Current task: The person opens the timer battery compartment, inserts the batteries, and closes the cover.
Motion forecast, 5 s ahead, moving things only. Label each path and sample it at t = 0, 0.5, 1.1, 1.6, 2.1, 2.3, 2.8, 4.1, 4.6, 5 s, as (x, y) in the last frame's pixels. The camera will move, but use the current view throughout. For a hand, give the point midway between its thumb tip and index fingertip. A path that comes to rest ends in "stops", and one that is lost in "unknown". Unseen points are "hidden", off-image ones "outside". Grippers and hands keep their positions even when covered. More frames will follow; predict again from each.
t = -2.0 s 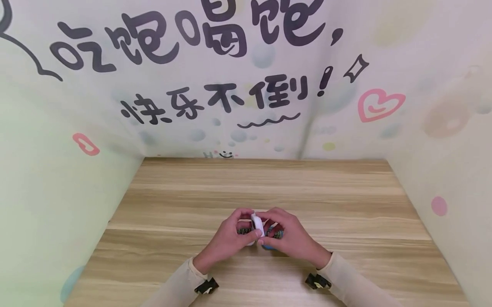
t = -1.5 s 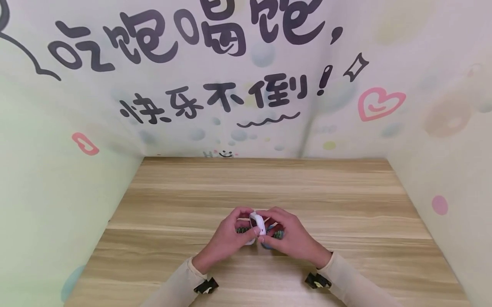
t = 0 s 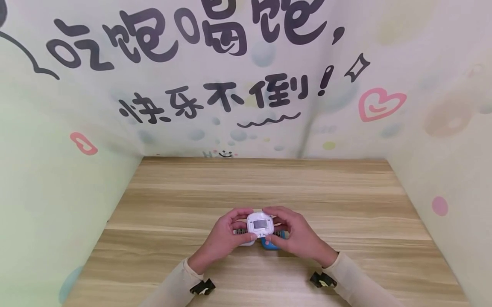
white digital timer: (260, 225) (259, 226) (262, 231) (263, 231) (261, 229) (262, 231) (259, 227) (250, 228) stops
white battery cover: (261, 233) (266, 224) (270, 233) (271, 232) (269, 231) (270, 233) (272, 228) (298, 255) (296, 259) (296, 259)
right hand: (263, 223) (264, 223) (263, 228) (268, 237) (262, 226) (262, 225) (266, 223) (292, 249) (295, 235) (294, 232)

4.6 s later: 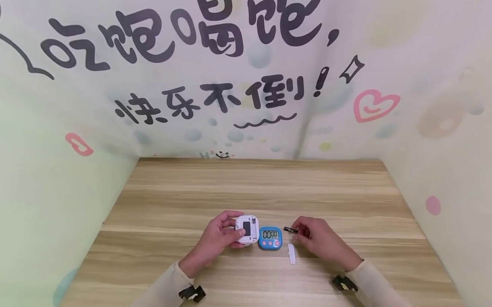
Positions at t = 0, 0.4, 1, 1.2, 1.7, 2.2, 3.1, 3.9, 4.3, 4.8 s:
white digital timer: (247, 229) (249, 231) (248, 232) (248, 230) (252, 229) (253, 229) (255, 228) (254, 228) (256, 231) (258, 231)
small black battery: (291, 230) (290, 230) (289, 228) (286, 224) (279, 221) (276, 219) (267, 231) (262, 228) (264, 230) (266, 230)
left hand: (244, 224) (245, 225) (245, 226) (245, 224) (248, 223) (250, 223) (251, 221) (250, 221) (252, 223) (254, 225)
right hand: (292, 235) (290, 232) (290, 231) (286, 227) (278, 223) (274, 222) (263, 234) (260, 228) stops

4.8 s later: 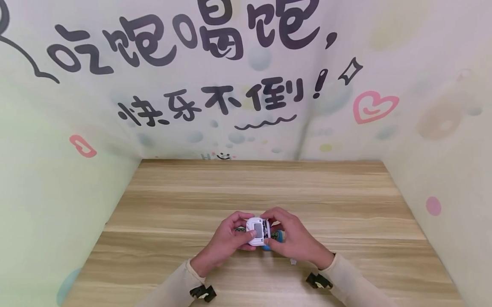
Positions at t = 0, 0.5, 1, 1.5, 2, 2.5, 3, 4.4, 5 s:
white battery cover: (293, 261) (293, 261) (293, 261) (293, 261) (293, 261) (294, 255) (293, 251) (270, 236) (267, 237)
right hand: (262, 230) (262, 235) (264, 232) (281, 231) (288, 248) (290, 256) (290, 250) (268, 229) (265, 229)

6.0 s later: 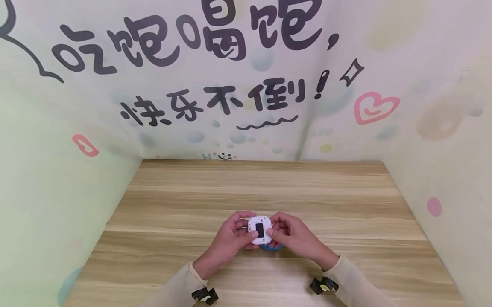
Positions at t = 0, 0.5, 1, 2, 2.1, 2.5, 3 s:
white digital timer: (260, 230) (261, 228) (264, 220) (248, 224) (244, 225) (225, 229) (215, 233)
left hand: (255, 224) (257, 223) (256, 218) (241, 223) (237, 225) (221, 228) (211, 234)
right hand: (266, 229) (267, 231) (268, 222) (250, 224) (245, 225) (226, 229) (216, 231)

